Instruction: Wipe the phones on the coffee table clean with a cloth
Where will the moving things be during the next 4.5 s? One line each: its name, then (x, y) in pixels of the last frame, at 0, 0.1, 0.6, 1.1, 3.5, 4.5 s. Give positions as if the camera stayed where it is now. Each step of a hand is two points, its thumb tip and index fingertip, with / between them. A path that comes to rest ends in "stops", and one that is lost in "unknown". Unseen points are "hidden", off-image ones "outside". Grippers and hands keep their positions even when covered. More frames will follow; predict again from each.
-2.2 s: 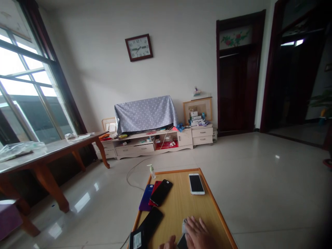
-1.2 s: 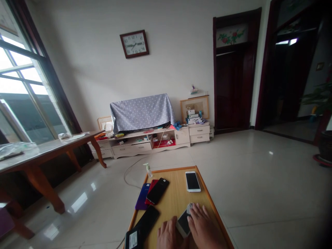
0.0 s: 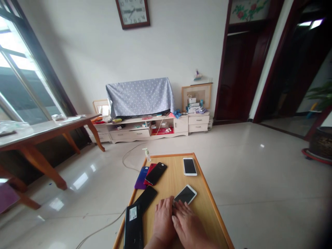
white smartphone: (185, 196) (185, 195) (185, 195) (180, 201) (180, 202) (182, 205)
small white cloth: hidden hidden hidden hidden (186, 193) (194, 199)
right hand: (175, 216)/(171, 204) (179, 207)/(176, 198) (180, 205)/(176, 197) (181, 200)/(175, 194) (190, 200)/(184, 194) (192, 198)/(190, 198)

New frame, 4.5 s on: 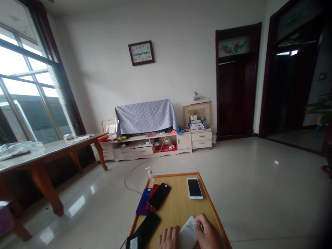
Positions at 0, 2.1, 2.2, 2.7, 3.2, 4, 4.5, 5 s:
white smartphone: (188, 234) hidden hidden hidden hidden outside outside outside
right hand: (198, 225)/(196, 225) (184, 241)/(182, 231) (184, 242)/(182, 232) outside/(177, 244) outside outside outside outside

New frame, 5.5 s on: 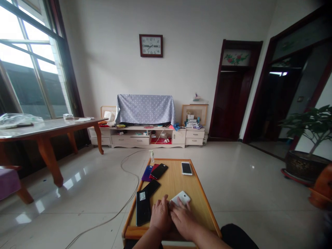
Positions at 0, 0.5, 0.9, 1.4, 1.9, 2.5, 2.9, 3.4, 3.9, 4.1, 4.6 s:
left hand: (171, 212)/(168, 197) (171, 210)/(167, 195) (172, 212)/(167, 197) (174, 214)/(171, 203) (173, 214)/(172, 204) (171, 213)/(171, 204) (172, 214)/(171, 206) (172, 214)/(170, 208) (171, 213)/(167, 201) (171, 213)/(167, 200) (172, 215)/(168, 202)
right hand: (174, 209)/(168, 202) (172, 205)/(167, 200) (175, 203)/(172, 197) (178, 210)/(178, 202) (177, 212)/(178, 204) (173, 213)/(171, 208) (176, 211)/(174, 205) (175, 211)/(172, 206) (173, 209)/(169, 204) (173, 207)/(168, 203) (177, 198)/(176, 193)

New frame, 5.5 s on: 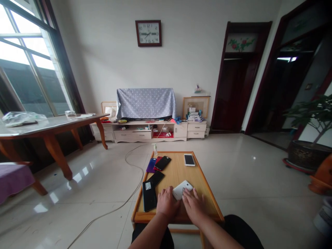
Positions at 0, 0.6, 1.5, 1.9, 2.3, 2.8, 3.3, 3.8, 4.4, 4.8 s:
right hand: (184, 197)/(182, 192) (187, 190)/(186, 187) (179, 194)/(176, 191) (177, 196)/(174, 192) (182, 191)/(179, 188) (180, 188)/(177, 186) (180, 192)/(177, 187) (186, 197)/(183, 191) (186, 201)/(185, 194) (186, 195)/(184, 190)

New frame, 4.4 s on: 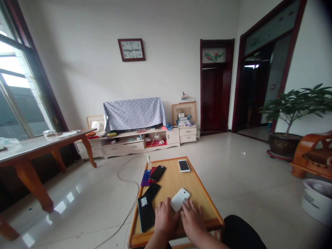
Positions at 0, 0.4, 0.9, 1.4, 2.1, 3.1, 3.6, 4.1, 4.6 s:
right hand: (184, 212)/(182, 204) (183, 205)/(181, 200) (182, 202)/(180, 199) (179, 201)/(175, 199) (175, 195)/(172, 196) (186, 203)/(184, 198) (186, 205)/(182, 200) (186, 203)/(183, 199) (191, 204)/(187, 196)

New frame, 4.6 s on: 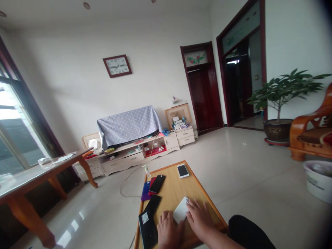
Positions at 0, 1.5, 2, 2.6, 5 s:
white smartphone: (181, 210) (179, 211) (178, 215) (175, 213) (177, 211)
small white cloth: hidden (182, 207) (182, 215) (183, 219) (174, 229)
left hand: (180, 222)/(172, 213) (178, 222)/(178, 220) (178, 226)/(178, 222) (176, 230)/(177, 233) (185, 242)/(183, 235)
right hand: (189, 213)/(185, 204) (184, 204)/(181, 207) (181, 200)/(179, 203) (181, 206)/(181, 199) (172, 209)/(176, 206)

